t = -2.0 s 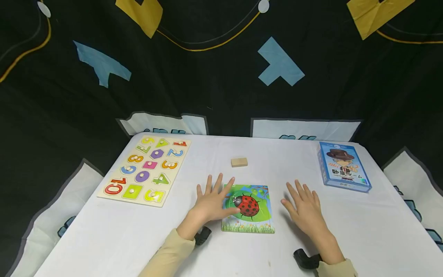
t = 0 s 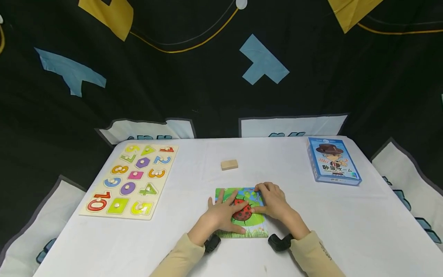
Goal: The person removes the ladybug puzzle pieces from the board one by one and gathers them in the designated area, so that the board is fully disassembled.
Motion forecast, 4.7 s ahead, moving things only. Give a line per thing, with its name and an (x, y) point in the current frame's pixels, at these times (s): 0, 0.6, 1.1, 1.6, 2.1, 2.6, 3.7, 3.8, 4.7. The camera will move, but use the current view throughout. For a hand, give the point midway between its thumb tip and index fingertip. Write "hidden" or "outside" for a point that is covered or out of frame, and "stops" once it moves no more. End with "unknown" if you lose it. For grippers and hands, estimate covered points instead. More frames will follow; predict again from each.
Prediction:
blue and green corner puzzle piece: (255, 195) (254, 194) (254, 195) (252, 195) (264, 192) (312, 197) stops
right hand: (247, 200) (247, 199) (248, 198) (248, 195) (261, 191) (308, 194) (248, 200) (245, 200) (240, 192)

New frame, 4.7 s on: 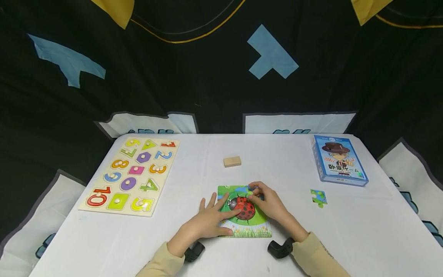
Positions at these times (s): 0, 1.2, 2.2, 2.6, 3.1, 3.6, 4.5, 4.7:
blue, green and red edge puzzle piece: (243, 192) (294, 191) stops
green corner puzzle piece with ladybug eye: (225, 192) (225, 192) (225, 192) (227, 192) (231, 193) (276, 190) stops
right hand: (243, 191) (292, 186) (228, 195) (227, 194) (234, 189) (273, 185) (254, 208) (254, 209)

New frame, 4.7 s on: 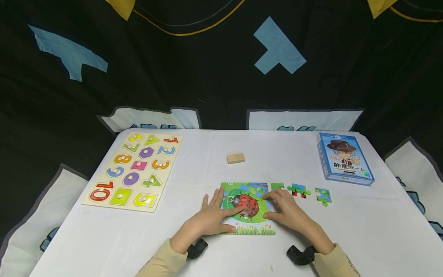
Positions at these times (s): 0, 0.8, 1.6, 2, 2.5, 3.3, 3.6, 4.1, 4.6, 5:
red and light green edge puzzle piece: (262, 207) (260, 206) (324, 215) stops
red black-spotted puzzle piece: (247, 207) (247, 207) (247, 207) (247, 207) (247, 207) (249, 204) (252, 203) (301, 209) stops
right hand: (257, 207) (256, 206) (320, 211) (269, 206) (243, 206) (243, 206) (248, 203) (296, 209) (265, 204) (231, 206)

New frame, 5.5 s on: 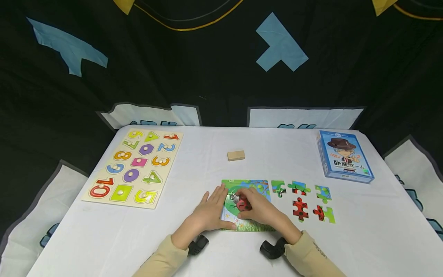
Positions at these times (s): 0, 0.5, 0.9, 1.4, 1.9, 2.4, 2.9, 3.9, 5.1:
green edge puzzle piece with ladybug head: (234, 204) (236, 201) (256, 193) (282, 203) stops
light green grassy corner puzzle piece: (265, 228) (265, 228) (265, 228) (265, 228) (265, 228) (265, 222) (269, 215) hidden (329, 234)
right hand: (231, 204) (233, 199) (253, 190) (281, 197) (259, 216) (260, 217) (268, 212) (300, 214) (250, 213)

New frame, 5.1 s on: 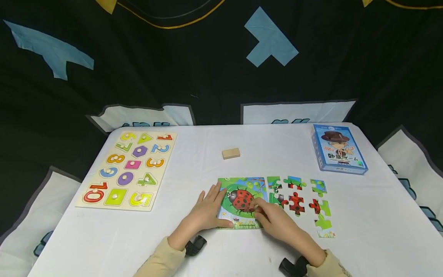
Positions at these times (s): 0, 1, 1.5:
grassy edge puzzle piece: (246, 219) (299, 229) (305, 224)
right hand: (247, 211) (295, 217) (244, 214)

